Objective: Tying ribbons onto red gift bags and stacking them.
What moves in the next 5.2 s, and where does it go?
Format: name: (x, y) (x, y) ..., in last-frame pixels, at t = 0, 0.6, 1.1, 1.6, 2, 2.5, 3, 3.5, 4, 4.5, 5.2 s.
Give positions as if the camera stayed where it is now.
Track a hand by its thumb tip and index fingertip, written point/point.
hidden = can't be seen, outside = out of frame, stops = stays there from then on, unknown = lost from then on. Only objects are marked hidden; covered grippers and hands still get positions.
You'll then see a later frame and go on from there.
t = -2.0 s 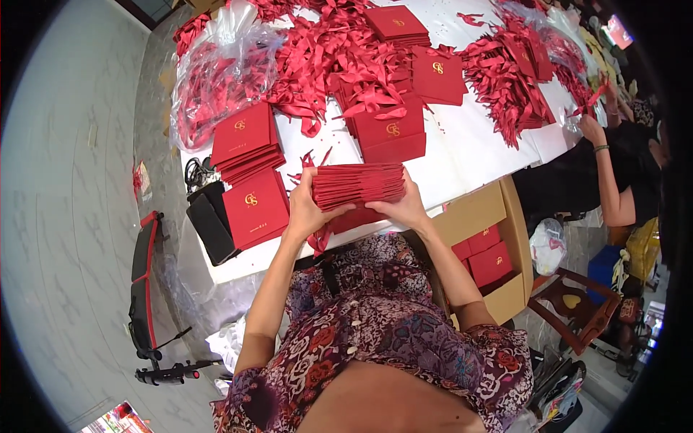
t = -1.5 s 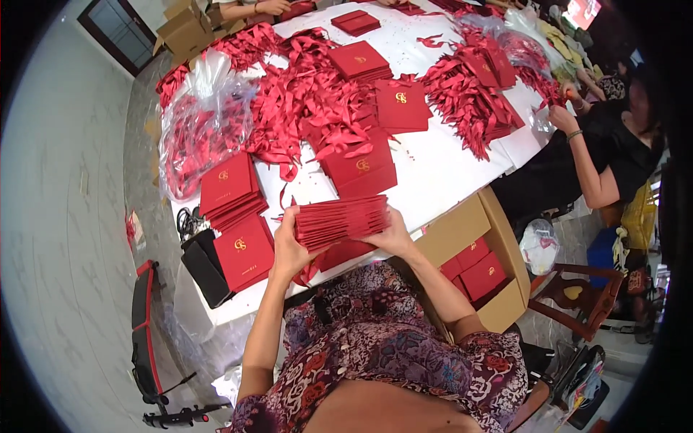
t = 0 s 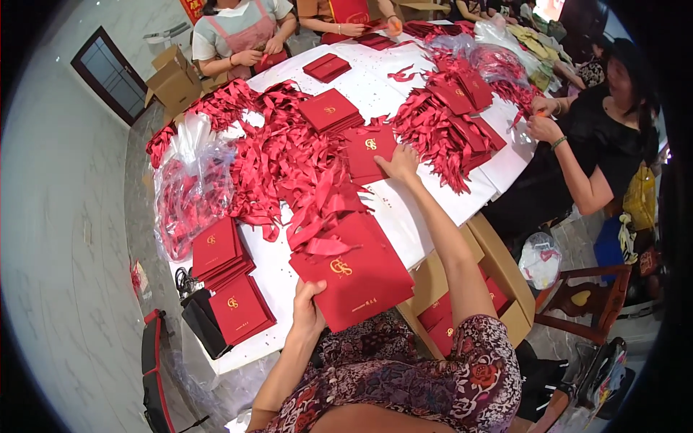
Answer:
stack of red gift bags with ribbons: (351, 271) (339, 272) (237, 274) (251, 264) (352, 231) (406, 152) (382, 140) (386, 139) (394, 128) (378, 136) (378, 136)
thin stack of red gift bags with ribbons: (371, 153) (388, 146) (351, 216) (305, 305) (289, 288) (289, 288) (289, 288) (289, 288) (289, 288) (289, 288) (288, 299)
left hand: (323, 283)/(324, 257) (307, 291)/(312, 266) (220, 304)/(220, 289) (230, 294)/(229, 270) (330, 247)/(316, 223) (373, 240)/(356, 216) (281, 289)/(277, 278) (285, 291)/(277, 274) (294, 290)/(272, 265) (305, 288)/(276, 263) (313, 301)/(294, 282)
right hand: (379, 159)/(402, 147) (393, 149)/(404, 144) (371, 221)/(377, 189) (310, 288)/(320, 256) (390, 252)/(391, 225) (423, 153)/(432, 146) (394, 136)/(401, 135) (397, 135)/(405, 140) (397, 125)/(413, 140) (407, 173)/(413, 170) (333, 290)/(337, 270)

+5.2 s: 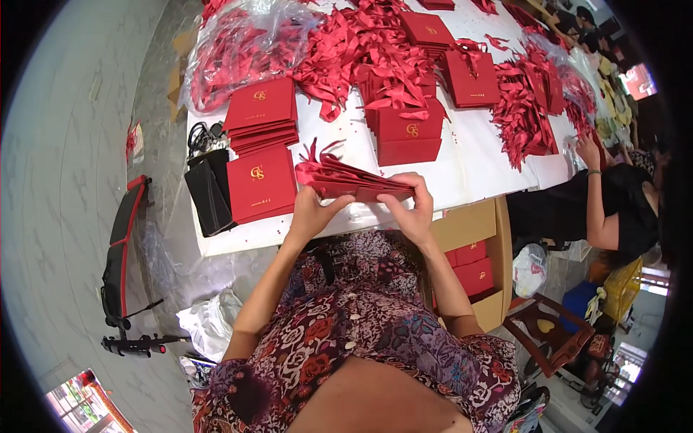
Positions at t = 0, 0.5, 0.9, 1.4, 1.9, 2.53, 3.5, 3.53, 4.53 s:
thin stack of red gift bags with ribbons: (360, 184) (356, 184) (366, 183) (373, 182) (378, 182) (374, 189) stops
left hand: (353, 202)/(339, 174) (340, 183)/(330, 171) (312, 167)/(308, 158) (333, 174)/(335, 163) (304, 170)/(295, 159) (358, 208)/(345, 157) (347, 199)/(339, 183) stops
right hand: (382, 196)/(395, 178) (383, 204)/(396, 187) (396, 206)/(408, 191) (396, 202)/(407, 187) (403, 200)/(414, 188) (402, 211)/(400, 183) (420, 147)/(437, 137) (418, 144)/(437, 132) (401, 119)/(408, 108)

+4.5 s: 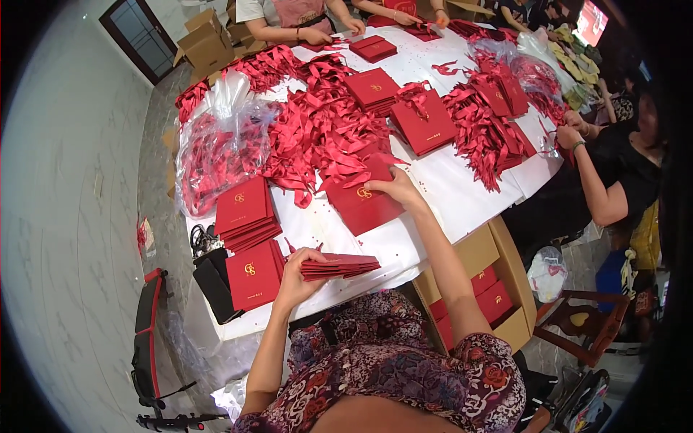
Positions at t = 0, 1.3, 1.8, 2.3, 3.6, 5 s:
thin stack of red gift bags with ribbons: (339, 266) (360, 268) (356, 271) hidden hidden hidden
thick stack of red gift bags with ribbons: (363, 195) (326, 235) (330, 241) (334, 243) (341, 242) (349, 244)
left hand: (333, 277)/(323, 263) (350, 277)/(342, 244) (352, 274)/(315, 231) (352, 272)/(320, 230) (348, 268)/(309, 217) (316, 219)/(324, 203)
right hand: (366, 186)/(373, 172) (362, 249)/(366, 224) (354, 255)/(357, 225) (353, 224)/(349, 208) (369, 260)/(363, 221) (371, 272)/(381, 226)

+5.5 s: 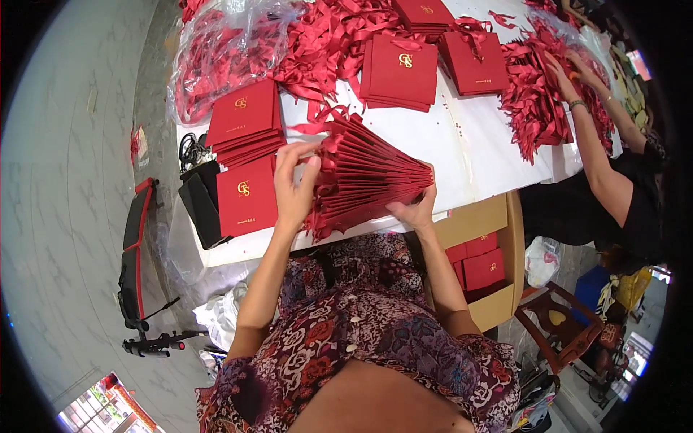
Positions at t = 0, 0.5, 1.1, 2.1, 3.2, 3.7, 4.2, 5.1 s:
thick stack of red gift bags with ribbons: (370, 178) (368, 178) (367, 182) (370, 197) (371, 207) stops
left hand: (313, 158)/(315, 142) (315, 158)/(314, 142) (327, 176)/(330, 139) (349, 234)/(326, 147) (342, 226)/(337, 164) (343, 228)/(342, 170) (328, 229)/(343, 183) (349, 228)/(339, 169)
right hand: (381, 206)/(407, 160) (385, 208)/(409, 161) (374, 212)/(410, 170) (380, 233)/(403, 182) (386, 181)/(386, 174) (386, 180)/(381, 172) (387, 175)/(385, 168) (389, 179)/(387, 174)

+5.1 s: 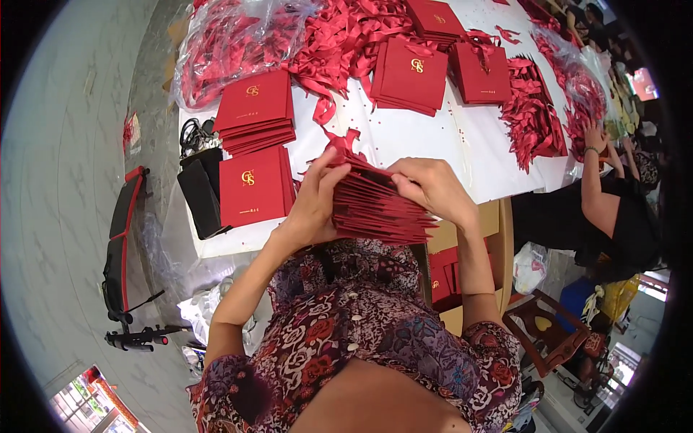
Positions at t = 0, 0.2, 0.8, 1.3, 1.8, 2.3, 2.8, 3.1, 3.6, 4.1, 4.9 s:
thick stack of red gift bags with ribbons: (379, 204) (380, 204) (383, 195) (385, 192) (385, 195) (383, 190) (381, 187) (383, 190) (381, 183) (380, 177) (379, 176)
left hand: (353, 224)/(350, 164) (360, 226)/(350, 147) (361, 220)/(340, 142) (360, 215)/(353, 148) (360, 225)/(352, 148) (363, 221)/(353, 149) (361, 203)/(356, 150) (358, 195)/(356, 149) (356, 191)/(355, 150) (339, 183)/(353, 143) (344, 182)/(348, 146)
right hand: (397, 177)/(395, 172) (394, 186)/(389, 176) (418, 179)/(390, 173) (444, 176)/(407, 164) (441, 174)/(415, 162) (399, 230)/(423, 213) (394, 221)/(414, 206) (401, 231)/(419, 216) (403, 205)/(426, 187) (405, 208)/(425, 187) (398, 224)/(412, 201)

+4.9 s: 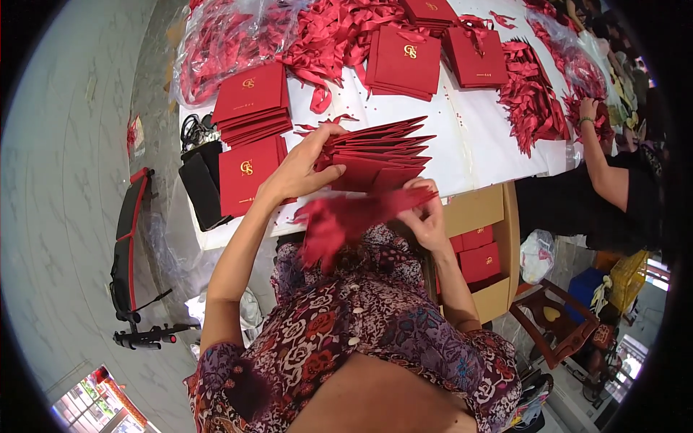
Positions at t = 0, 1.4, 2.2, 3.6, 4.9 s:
left hand: (340, 169)/(343, 133) (355, 205)/(328, 122) (363, 195)/(340, 116) (362, 190)/(337, 121) (361, 188)/(334, 131)
right hand: (398, 211)/(410, 186) (382, 199)/(406, 143) (384, 192)/(403, 147) (371, 193)/(414, 139) (401, 185)/(417, 171)

